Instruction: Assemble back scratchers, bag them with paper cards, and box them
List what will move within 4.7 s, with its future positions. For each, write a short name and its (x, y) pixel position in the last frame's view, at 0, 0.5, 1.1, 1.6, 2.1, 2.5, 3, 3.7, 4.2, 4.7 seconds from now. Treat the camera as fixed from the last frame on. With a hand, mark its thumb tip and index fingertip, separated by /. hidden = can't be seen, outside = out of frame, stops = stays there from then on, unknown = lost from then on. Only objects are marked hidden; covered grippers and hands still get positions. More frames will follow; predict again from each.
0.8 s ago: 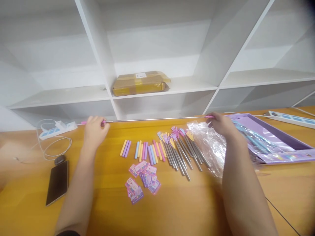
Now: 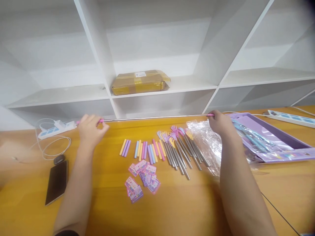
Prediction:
pink telescopic back scratcher: (147, 118) (147, 121) (141, 135) (133, 130) (134, 131) (135, 131) (137, 117) (149, 115) (155, 112) (154, 113)
left hand: (103, 122)/(103, 123) (121, 126)/(123, 125) (138, 136)/(141, 135) (128, 131)/(130, 133) (130, 132)/(134, 134) (129, 133)/(134, 134) (100, 123)/(103, 123) (97, 122)/(100, 122) (100, 122)/(100, 122) (102, 121)/(104, 119)
right hand: (210, 116)/(207, 116) (187, 118)/(189, 118) (162, 138)/(159, 138) (155, 132)/(154, 133) (153, 134)/(155, 136) (151, 132)/(155, 135) (188, 111)/(185, 111) (217, 110)/(213, 112) (228, 107)/(224, 110) unknown

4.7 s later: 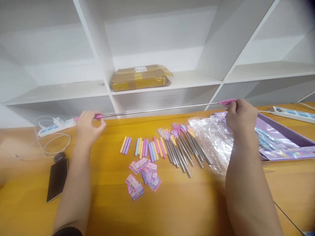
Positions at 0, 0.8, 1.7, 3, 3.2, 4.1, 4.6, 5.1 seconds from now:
pink telescopic back scratcher: (155, 110) (142, 119) (137, 127) (125, 107) (145, 104) (156, 110) (152, 115) (141, 132)
left hand: (101, 118)/(103, 117) (125, 123)/(130, 117) (135, 128)/(138, 125) (80, 118)/(82, 117) (88, 118)/(90, 116) (101, 118)/(103, 117) (110, 121)/(113, 121) (140, 133)/(141, 133)

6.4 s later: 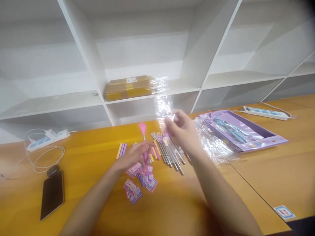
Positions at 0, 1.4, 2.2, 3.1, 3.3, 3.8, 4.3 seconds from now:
pink telescopic back scratcher: (145, 148) (152, 138) (158, 140) (146, 131) (142, 130) (140, 133) (134, 134)
clear plastic sleeve bag: (163, 106) (69, 141) (91, 135) (83, 135) (87, 136) (88, 139) (81, 138)
left hand: (149, 146)/(154, 149) (133, 131)/(131, 133) (138, 135)/(139, 135) (130, 129)/(132, 130) (129, 129)/(127, 128) (137, 136)/(134, 131) (137, 136)/(135, 133)
right hand: (164, 118)/(167, 118) (145, 136)/(147, 146) (148, 135)/(151, 146) (153, 130)/(160, 137) (155, 127)/(164, 135) (152, 130)/(157, 138) (147, 132)/(150, 141)

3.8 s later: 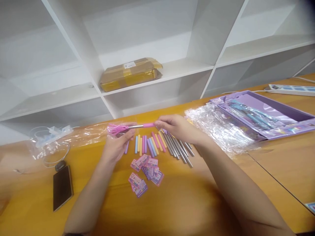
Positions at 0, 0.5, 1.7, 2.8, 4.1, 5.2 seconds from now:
pink telescopic back scratcher: (139, 126) (133, 128) (114, 135) (120, 144) (125, 129) (122, 126)
clear plastic sleeve bag: (78, 138) (68, 137) (85, 140) (116, 145) (122, 127) (114, 122)
left hand: (136, 130)/(133, 124) (136, 130)/(134, 126) (141, 134)/(140, 128) (150, 150)/(148, 151) (138, 127)/(137, 126) (151, 149)/(148, 139)
right hand: (153, 122)/(160, 131) (148, 125)/(152, 134) (149, 131)/(150, 130) (142, 144)/(135, 141) (150, 145)/(150, 145) (146, 143)/(148, 136)

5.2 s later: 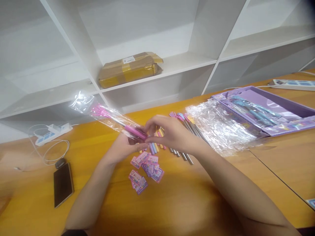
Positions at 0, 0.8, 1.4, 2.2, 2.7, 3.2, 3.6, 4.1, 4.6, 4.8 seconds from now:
pink telescopic back scratcher: (121, 123) (118, 124) (116, 122) (115, 121) (119, 120) (132, 117) (148, 132) (140, 145) (140, 147) (140, 149)
clear plastic sleeve bag: (112, 119) (109, 118) (109, 116) (106, 114) (108, 111) (129, 112) (147, 126) (137, 138) (138, 142) (138, 144)
left hand: (151, 146)/(148, 136) (147, 145)/(147, 141) (148, 147)/(145, 132) (147, 145)/(146, 153) (145, 146)/(148, 155) (141, 141)/(140, 156) (148, 156)/(138, 166) (120, 119)/(121, 114) (120, 121)/(119, 115) (120, 120)/(119, 117)
right hand: (146, 141)/(147, 133) (142, 141)/(154, 142) (142, 143)/(146, 153) (142, 140)/(146, 153) (145, 135)/(151, 153) (145, 137)/(154, 149) (142, 125)/(145, 131) (132, 146)/(138, 151) (132, 150)/(137, 153) (133, 151)/(138, 154)

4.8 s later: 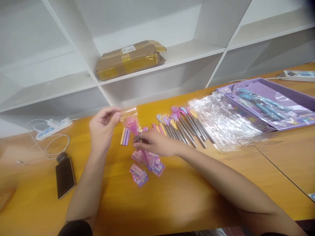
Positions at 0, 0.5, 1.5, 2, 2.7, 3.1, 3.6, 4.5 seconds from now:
pink telescopic back scratcher: (140, 144) (140, 147) (144, 165) (144, 164) (147, 164) (149, 167) (150, 167) (156, 168)
clear plastic sleeve bag: (138, 139) (137, 142) (143, 160) (142, 159) (146, 160) (148, 163) (149, 163) (154, 164)
pink printed paper card: hidden hidden hidden (152, 126) (142, 128) (142, 135) (142, 137) (141, 139)
left hand: (119, 114)/(119, 111) (118, 112)/(116, 112) (132, 129)/(135, 133) (135, 126)/(137, 125) (127, 120)/(140, 127) (129, 123)/(142, 128) (130, 127)/(144, 128) (127, 126)/(144, 127)
right hand: (134, 145)/(139, 148) (137, 154)/(144, 153) (147, 156)/(143, 151) (152, 126)/(155, 127) (150, 125)/(151, 126) (149, 131)/(146, 133) (151, 132)/(147, 137) (147, 137)/(147, 137)

